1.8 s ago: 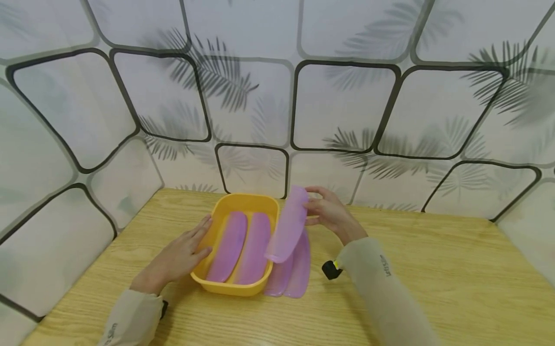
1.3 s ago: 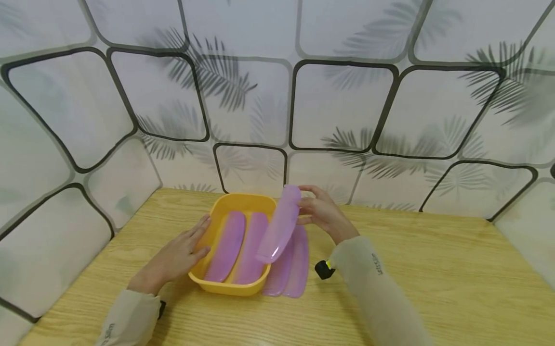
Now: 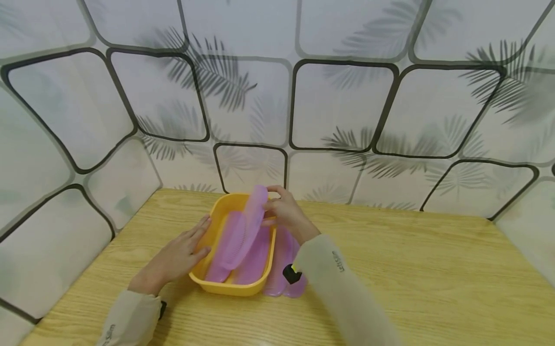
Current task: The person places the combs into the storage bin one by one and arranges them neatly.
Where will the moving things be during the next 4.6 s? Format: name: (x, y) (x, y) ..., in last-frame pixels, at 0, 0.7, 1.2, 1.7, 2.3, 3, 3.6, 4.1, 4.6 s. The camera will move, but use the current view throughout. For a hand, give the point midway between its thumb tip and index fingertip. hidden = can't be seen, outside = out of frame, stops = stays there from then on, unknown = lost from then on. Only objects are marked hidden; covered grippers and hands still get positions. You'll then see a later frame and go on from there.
purple plastic comb: (245, 229) (231, 238) (226, 245) stops
right hand: (262, 198) (248, 209) (245, 211) (271, 199) (294, 200) (310, 210) (310, 219) (308, 217) (305, 224)

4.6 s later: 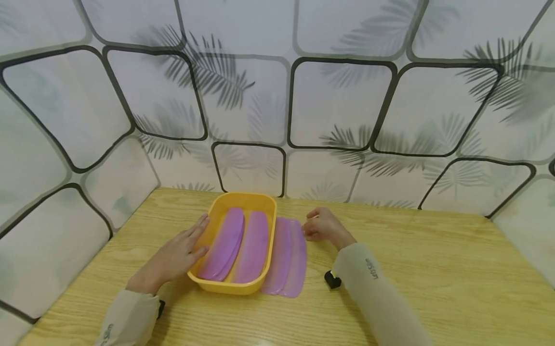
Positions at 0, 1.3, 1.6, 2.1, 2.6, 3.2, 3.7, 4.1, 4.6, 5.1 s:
purple plastic comb: (297, 258) (308, 260) (308, 261) (310, 260) (308, 260) (304, 260) (304, 260) (303, 260) (303, 260) (297, 260)
right hand: (304, 223) (309, 229) (308, 230) (311, 227) (311, 233) (317, 233) (312, 230) (309, 235) (308, 233) (304, 234)

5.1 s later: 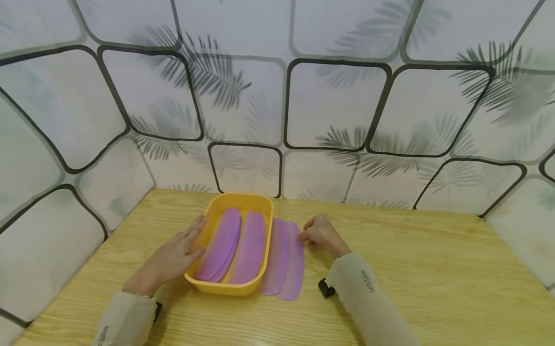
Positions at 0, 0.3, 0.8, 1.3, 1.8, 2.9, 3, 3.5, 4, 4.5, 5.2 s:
purple plastic comb: (294, 260) (298, 260) (306, 258) (308, 258) (308, 258) (312, 265) (312, 265) (311, 263) (316, 264) (317, 258) (313, 248)
right hand: (301, 235) (304, 237) (306, 238) (301, 229) (296, 226) (301, 233) (302, 234) (298, 235) (306, 236) (308, 226) (313, 214)

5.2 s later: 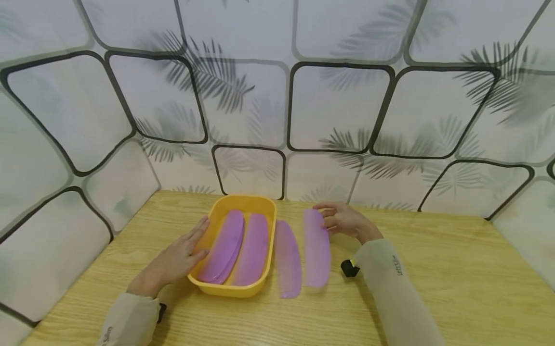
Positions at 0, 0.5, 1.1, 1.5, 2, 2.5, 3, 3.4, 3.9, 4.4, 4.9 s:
purple plastic comb: (317, 250) (311, 242) (294, 238) (284, 238) (271, 235) (259, 239) (252, 249) stops
right hand: (316, 216) (310, 210) (298, 206) (290, 206) (282, 203) (272, 202) (277, 203) (293, 206) (303, 216) (302, 226) (295, 231)

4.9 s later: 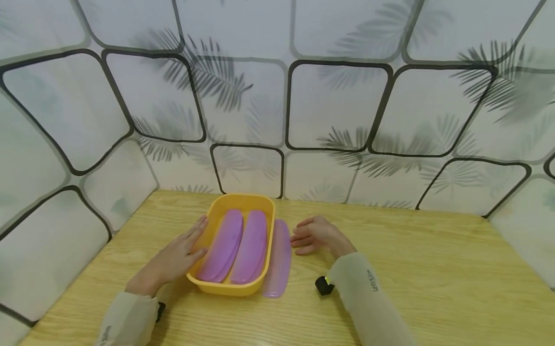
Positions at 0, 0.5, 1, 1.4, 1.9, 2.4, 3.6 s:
purple plastic comb: (279, 259) (277, 259) (275, 258) (281, 255) (283, 249) (286, 243) hidden
right hand: (294, 229) (291, 229) (285, 230) (290, 228) (295, 223) (299, 218) unknown

